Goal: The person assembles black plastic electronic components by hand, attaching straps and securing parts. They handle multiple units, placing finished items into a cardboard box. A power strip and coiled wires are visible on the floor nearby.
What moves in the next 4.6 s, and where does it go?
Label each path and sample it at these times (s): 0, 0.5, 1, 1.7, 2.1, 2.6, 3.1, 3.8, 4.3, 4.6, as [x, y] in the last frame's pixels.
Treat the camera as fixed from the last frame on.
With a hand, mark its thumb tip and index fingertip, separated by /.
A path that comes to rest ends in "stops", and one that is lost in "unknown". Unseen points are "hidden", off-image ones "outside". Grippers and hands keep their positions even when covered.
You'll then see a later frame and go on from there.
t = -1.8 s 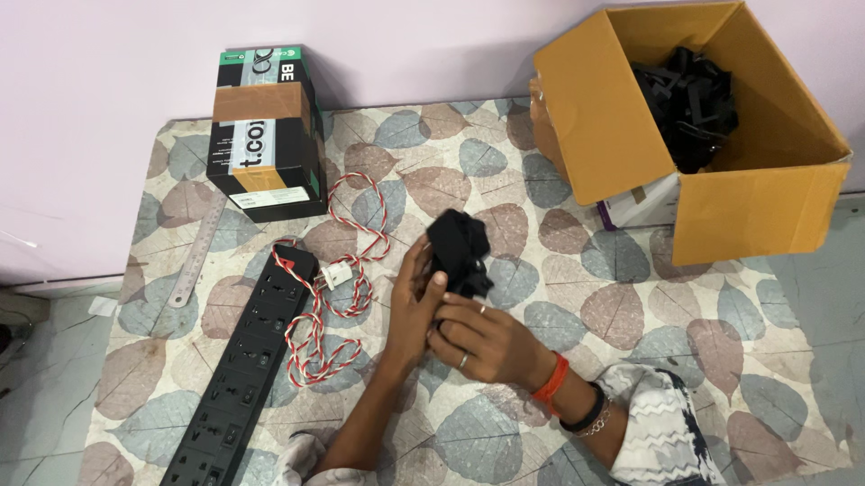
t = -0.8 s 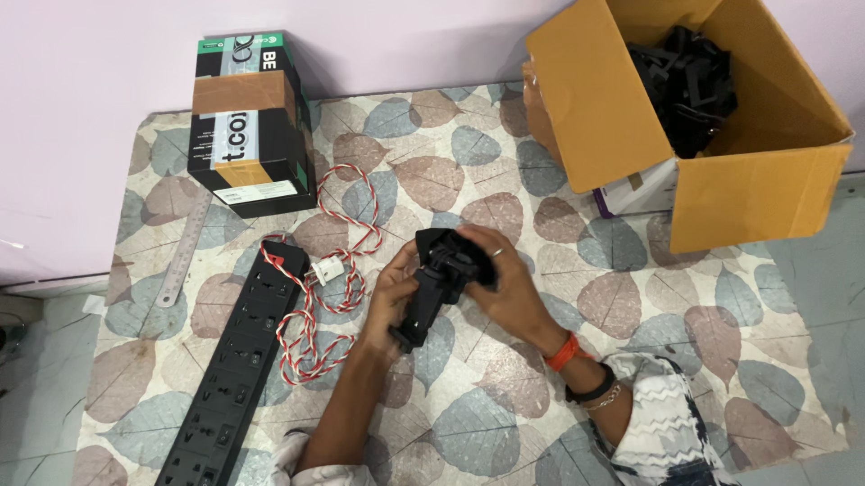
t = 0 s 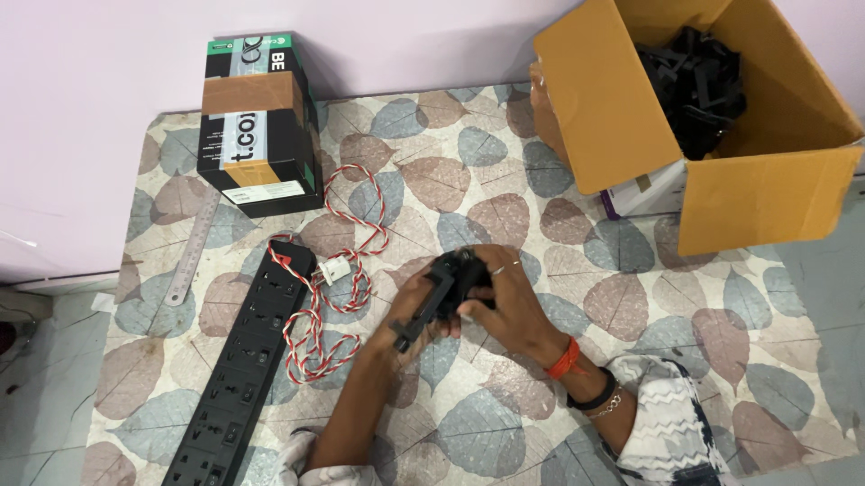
black strap mount with phone clamp: [449, 286] [473, 282] [479, 269] [456, 257] [480, 247] [494, 251] [477, 252] [481, 289] [490, 284] [471, 274]
left hand: [443, 278]/[463, 268] [461, 294]/[468, 294] [472, 292]/[454, 243] [418, 260]/[417, 247] [444, 265]/[426, 244] [476, 285]/[469, 273] [470, 287]/[450, 246] [452, 278]/[444, 257] [464, 283]/[444, 237] [444, 267]/[427, 232]
right hand: [457, 306]/[467, 252] [500, 250]/[510, 252] [508, 245]/[518, 246] [454, 292]/[487, 220] [491, 263]/[505, 222] [515, 246]/[518, 214] [462, 294]/[490, 213] [483, 264]/[473, 248] [501, 246]/[480, 243] [479, 270]/[469, 242]

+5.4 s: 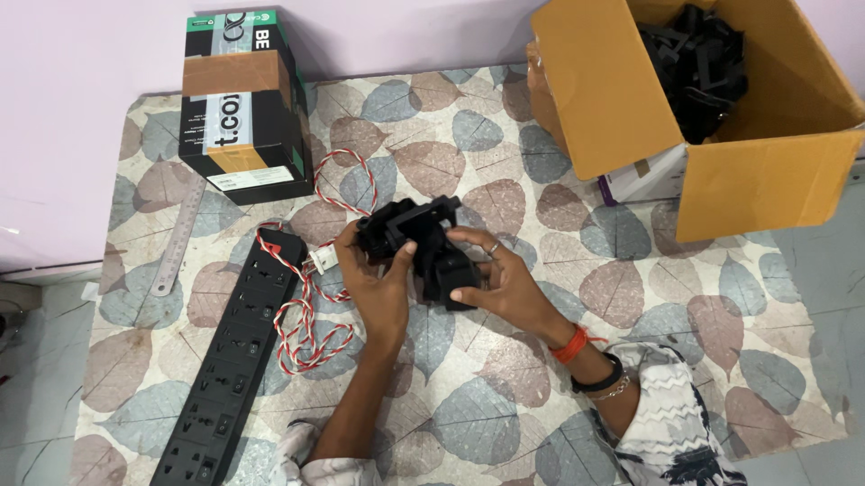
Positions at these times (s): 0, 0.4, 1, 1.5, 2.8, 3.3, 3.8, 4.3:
black strap mount with phone clamp: [419, 247] [419, 244] [432, 256] [442, 262] [450, 266] stops
left hand: [411, 243]/[366, 220] [423, 247]/[370, 212] [427, 253]/[398, 211] [420, 245]/[417, 219] [447, 263]/[440, 219] [437, 253]/[435, 219] [465, 289]/[448, 224] [473, 295]/[439, 214]
right hand: [456, 299]/[453, 237] [458, 290]/[455, 251] [456, 274]/[464, 256] [467, 270]/[468, 253] [467, 269]/[480, 253] [475, 293]/[469, 247] [478, 268]/[482, 255] [473, 269]/[479, 259]

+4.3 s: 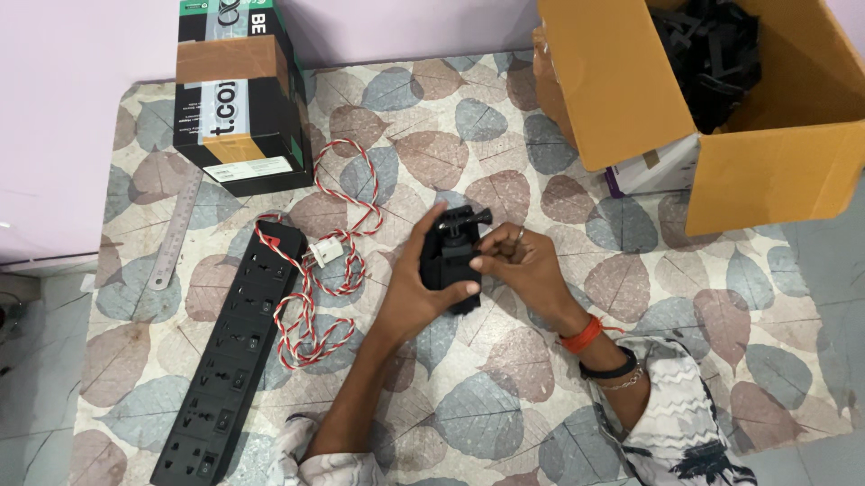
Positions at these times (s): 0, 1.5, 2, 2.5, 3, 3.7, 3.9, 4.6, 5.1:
black strap mount with phone clamp: [454, 258] [457, 282] [452, 260] [446, 222] [447, 215] [448, 217] [448, 216] [447, 224] [448, 224]
left hand: [477, 290]/[443, 206] [476, 289]/[466, 235] [471, 262]/[454, 213] [465, 224]/[454, 174] [464, 216]/[452, 170] [465, 217]/[456, 170] [465, 217]/[455, 170] [463, 223]/[455, 177] [465, 223]/[458, 180]
right hand: [477, 263]/[483, 253] [492, 229]/[482, 253] [479, 199]/[479, 227] [480, 171]/[470, 192] [480, 163]/[475, 186] [482, 163]/[476, 169] [482, 160]/[477, 192] [481, 171]/[475, 182] [482, 171]/[478, 189]

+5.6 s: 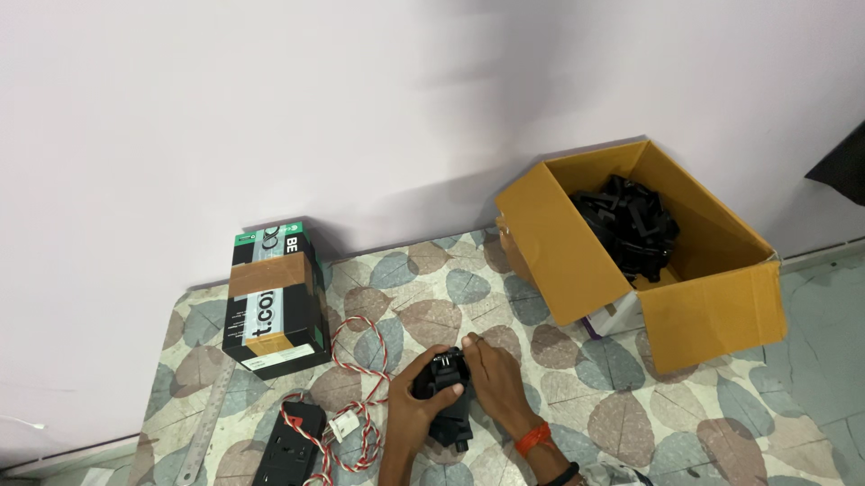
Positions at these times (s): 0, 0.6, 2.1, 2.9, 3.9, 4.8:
black strap mount with phone clamp: [446, 394] [449, 398] [447, 397] [448, 397] [446, 406] [418, 369]
left hand: [460, 391]/[448, 351] [465, 396]/[453, 355] [462, 394]/[451, 356] [463, 394]/[454, 357] [462, 399]/[454, 362] [420, 358]/[383, 336]
right hand: [469, 340]/[464, 356] [473, 332]/[476, 367] [475, 343]/[474, 362] [474, 341]/[473, 360] [473, 341]/[477, 370] [467, 340]/[462, 359]

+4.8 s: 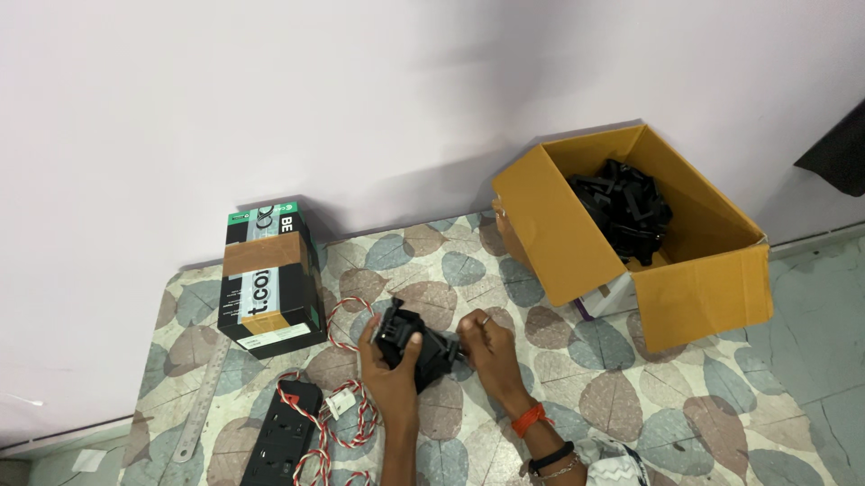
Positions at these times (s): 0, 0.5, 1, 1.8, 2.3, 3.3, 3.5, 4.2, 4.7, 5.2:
black strap mount with phone clamp: [416, 347] [407, 336] [408, 339] [410, 341] [410, 339] [406, 341] [407, 341] [448, 368] [439, 388] [442, 397]
left hand: [418, 336]/[382, 315] [410, 338]/[394, 322] [424, 341]/[408, 320] [428, 342]/[409, 320] [427, 342]/[409, 319] [422, 340]/[407, 319] [423, 340]/[407, 321] [461, 375]/[433, 314] [455, 398]/[439, 343] [457, 403]/[444, 350]
right hand: [465, 320]/[460, 339] [448, 338]/[449, 329] [453, 331]/[450, 330] [464, 326]/[455, 326] [472, 318]/[460, 334] [450, 334]/[446, 328] [452, 340]/[452, 325] [481, 323]/[472, 315] [464, 341]/[469, 355] [469, 329]/[472, 361]

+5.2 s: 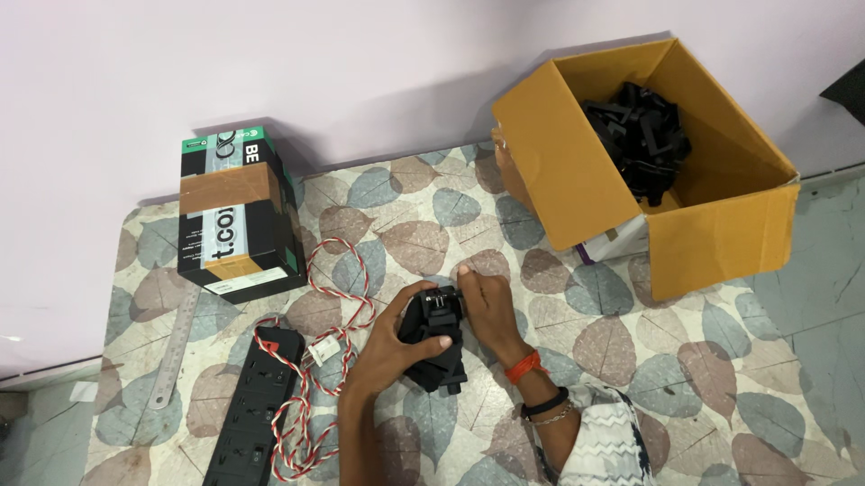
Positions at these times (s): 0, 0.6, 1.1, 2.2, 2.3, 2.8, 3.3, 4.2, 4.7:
black strap mount with phone clamp: [434, 337] [434, 336] [436, 334] [439, 334] [439, 333] [441, 334] [439, 326] [491, 281] [695, 154]
left hand: [450, 344]/[436, 290] [451, 344]/[437, 290] [454, 340]/[439, 287] [457, 338]/[442, 288] [457, 337]/[442, 288] [458, 339]/[443, 288] [455, 330]/[437, 279] [504, 282]/[469, 238] [725, 148]/[664, 84]
right hand: [464, 268]/[466, 301] [464, 275]/[463, 287] [460, 270]/[462, 291] [465, 263]/[468, 290] [466, 268]/[465, 282] [470, 265]/[469, 297] [481, 254]/[464, 285] [509, 320]/[498, 241] [713, 187]/[719, 119]

